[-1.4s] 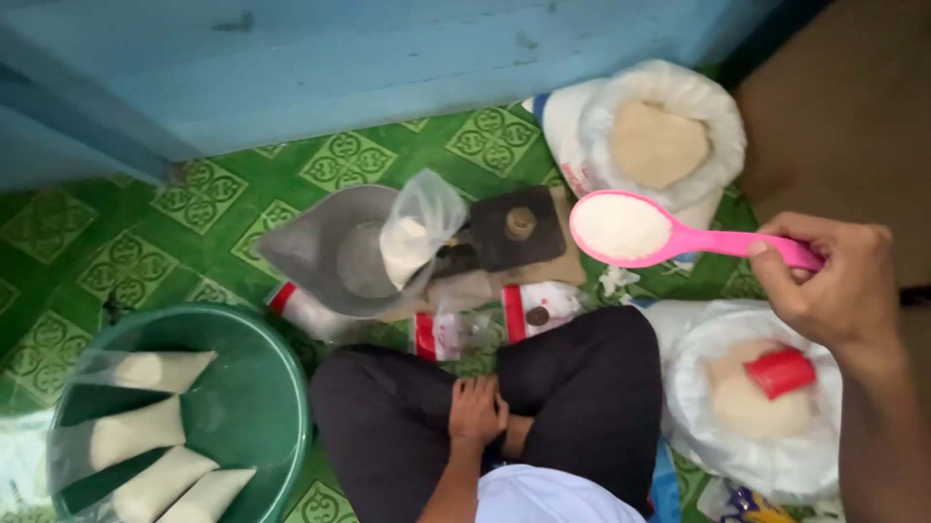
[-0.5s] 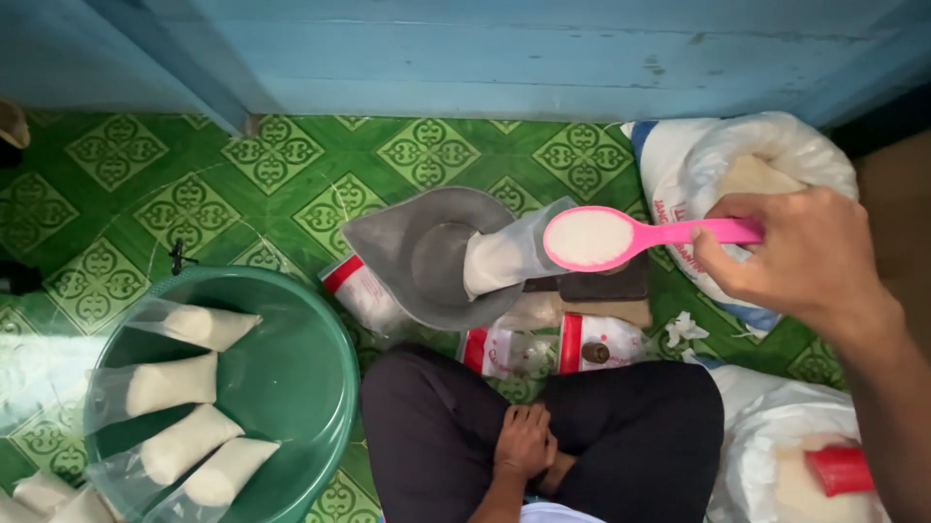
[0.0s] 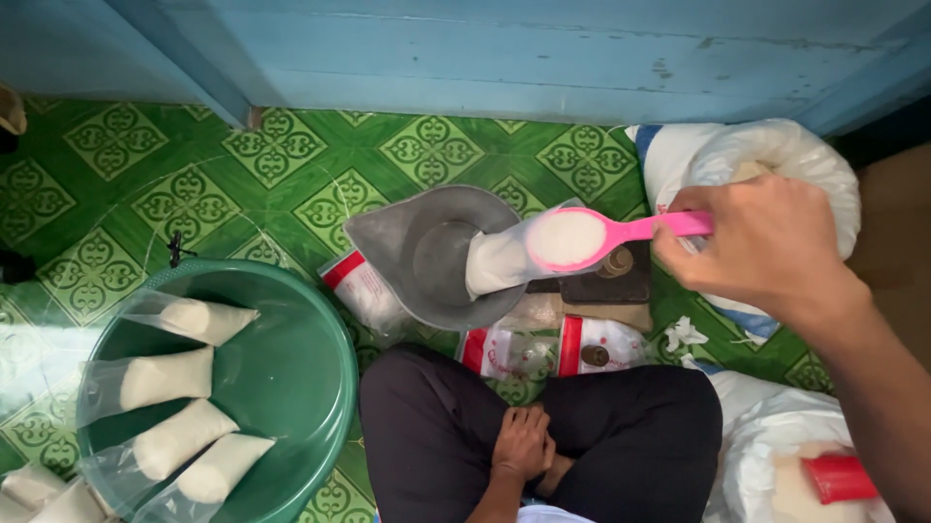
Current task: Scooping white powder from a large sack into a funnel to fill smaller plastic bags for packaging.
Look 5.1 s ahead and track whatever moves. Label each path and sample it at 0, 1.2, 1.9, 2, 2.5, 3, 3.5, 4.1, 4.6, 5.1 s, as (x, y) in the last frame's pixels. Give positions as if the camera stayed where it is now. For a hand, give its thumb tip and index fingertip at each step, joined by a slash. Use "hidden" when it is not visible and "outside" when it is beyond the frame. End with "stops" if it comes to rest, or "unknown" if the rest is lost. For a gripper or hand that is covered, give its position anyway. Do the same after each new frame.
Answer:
pink plastic spoon: (617, 232) (657, 245) (923, 511) outside outside (798, 486) outside outside outside outside
right hand: (669, 234)/(685, 217) (710, 253)/(732, 236) outside outside outside (808, 499)/(799, 509) outside outside outside outside

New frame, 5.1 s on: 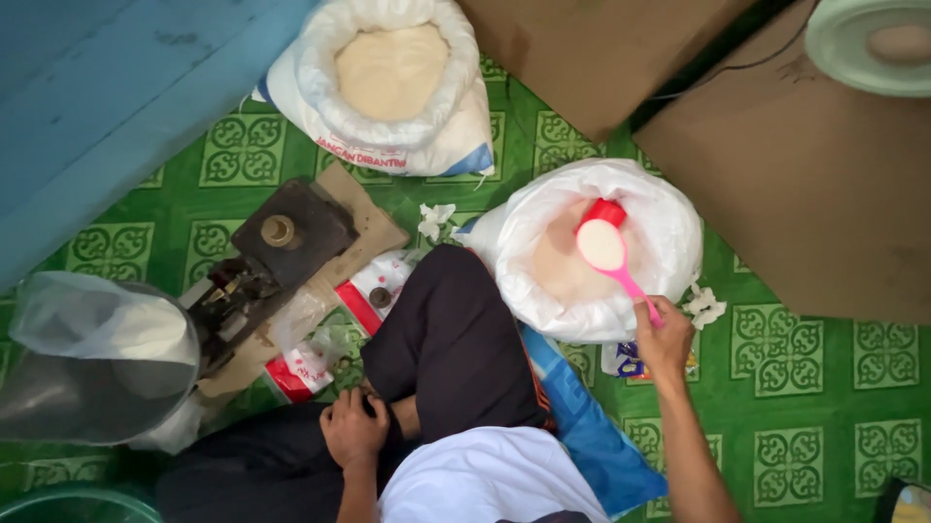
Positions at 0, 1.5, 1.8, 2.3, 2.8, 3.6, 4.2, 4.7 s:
pink plastic spoon: (620, 273) (147, 233) (115, 255) (82, 292) (80, 298) (89, 296) (92, 301) (42, 328)
right hand: (640, 304)/(637, 305) (154, 208)/(176, 190) (113, 229)/(145, 209) (68, 273)/(101, 242) (74, 281)/(117, 251) (75, 280)/(118, 240) (83, 290)/(109, 250) (45, 328)/(87, 299)

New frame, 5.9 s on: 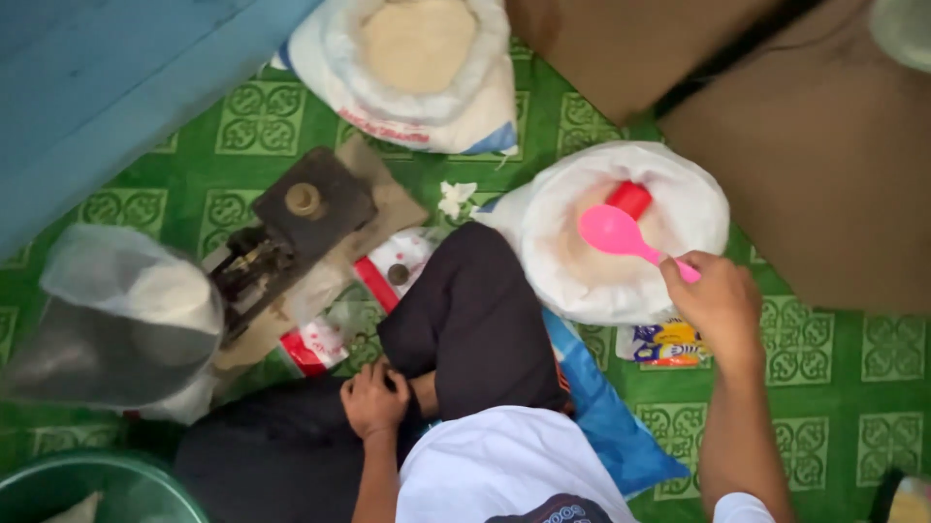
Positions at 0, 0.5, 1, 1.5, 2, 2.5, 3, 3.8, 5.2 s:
pink plastic spoon: (642, 248) (623, 245) (580, 228) (598, 241) (631, 263) (618, 277) (633, 269) (632, 230) (174, 194)
right hand: (666, 262)/(676, 269) (633, 251)/(639, 262) (588, 235)/(590, 247) (616, 250)/(613, 265) (652, 289)/(646, 301) (650, 297)/(652, 319) (652, 293)/(647, 309) (666, 251)/(660, 265) (191, 175)/(202, 145)

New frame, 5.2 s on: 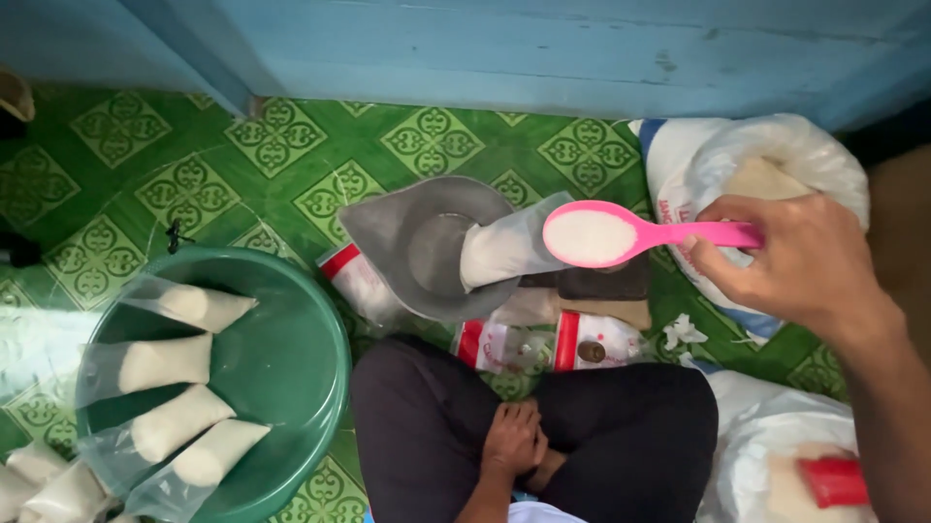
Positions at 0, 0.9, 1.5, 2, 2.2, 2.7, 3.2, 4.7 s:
pink plastic spoon: (647, 234) (565, 229) (560, 233) (551, 238) (544, 240) (579, 236) (750, 299) (782, 455)
right hand: (696, 245)/(706, 223) (594, 233)/(612, 212) (588, 239)/(613, 224) (570, 241)/(594, 220) (566, 249)/(578, 226) (591, 256)/(618, 228) (793, 334)/(796, 312) (797, 492)/(788, 469)

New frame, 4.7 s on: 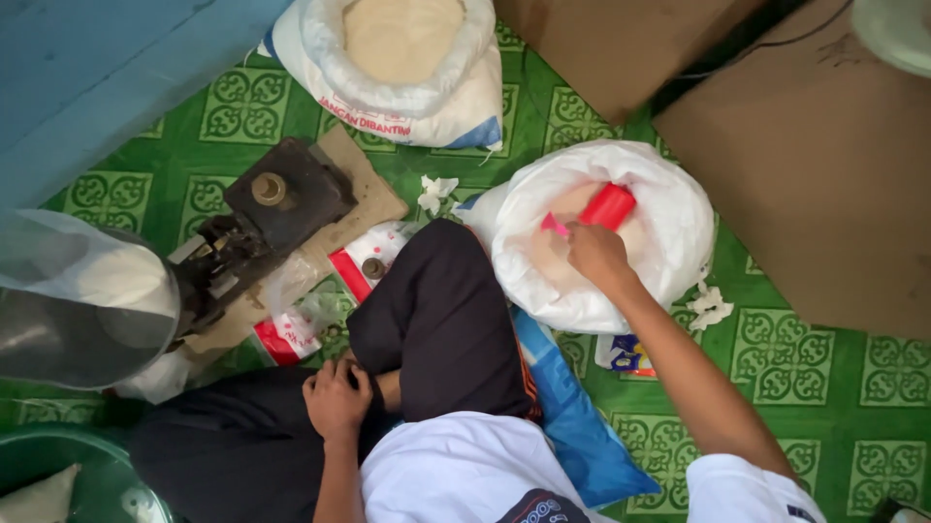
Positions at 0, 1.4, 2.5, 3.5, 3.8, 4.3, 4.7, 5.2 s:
pink plastic spoon: (556, 227) (568, 247) (601, 265) (591, 271) (590, 277) (597, 272) (601, 269) (558, 211)
left hand: (353, 368)/(350, 365) (351, 366)/(347, 361) (347, 367)/(345, 366) (347, 368)/(345, 367) (347, 368)/(346, 369) (347, 369)/(346, 371) (327, 369)/(318, 365) (228, 399)/(209, 394)
right hand: (580, 246)/(570, 233) (580, 264)/(581, 268) (616, 297)/(611, 295) (613, 297)/(598, 310) (611, 301)/(596, 316) (617, 302)/(600, 309) (627, 298)/(613, 303) (607, 232)/(597, 233)

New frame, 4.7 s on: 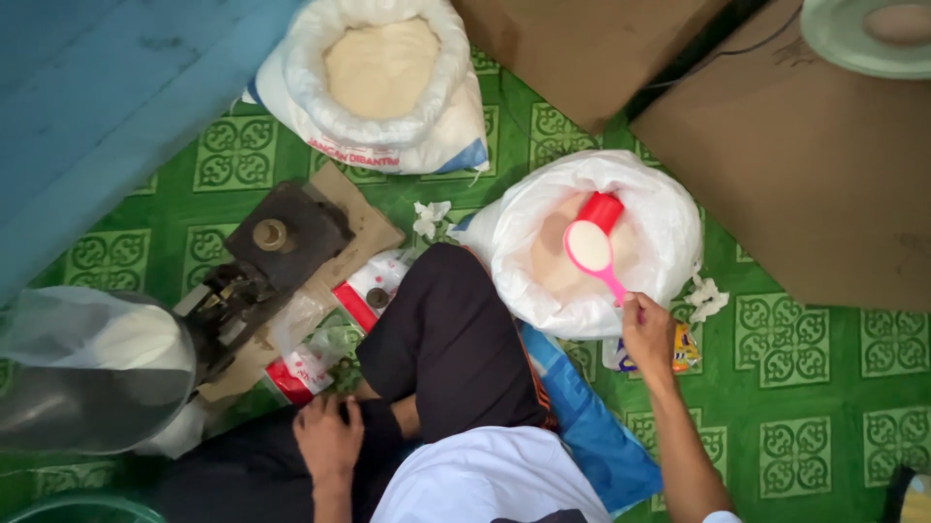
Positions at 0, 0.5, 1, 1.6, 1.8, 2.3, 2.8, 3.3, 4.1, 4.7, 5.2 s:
pink plastic spoon: (604, 273) (559, 227) (318, 212) (109, 178) (117, 178) (92, 257) (64, 284) (69, 303) (67, 315) stops
left hand: (348, 400)/(339, 397) (255, 442)/(236, 439) (245, 439)/(239, 441) (243, 422)/(248, 428) (244, 422)/(248, 428) (244, 420)/(247, 429) (248, 420)/(252, 429) (250, 417)/(249, 421) (247, 418)/(249, 426) (242, 423)/(247, 421) (242, 424)/(248, 423)
right hand: (632, 299)/(619, 305) (608, 242)/(598, 243) (359, 192)/(372, 205) (115, 141)/(147, 150) (127, 142)/(147, 147) (90, 220)/(133, 217) (47, 257)/(90, 234) (52, 282)/(89, 252) (51, 298)/(88, 267) (58, 299)/(94, 278) (59, 297)/(94, 273)

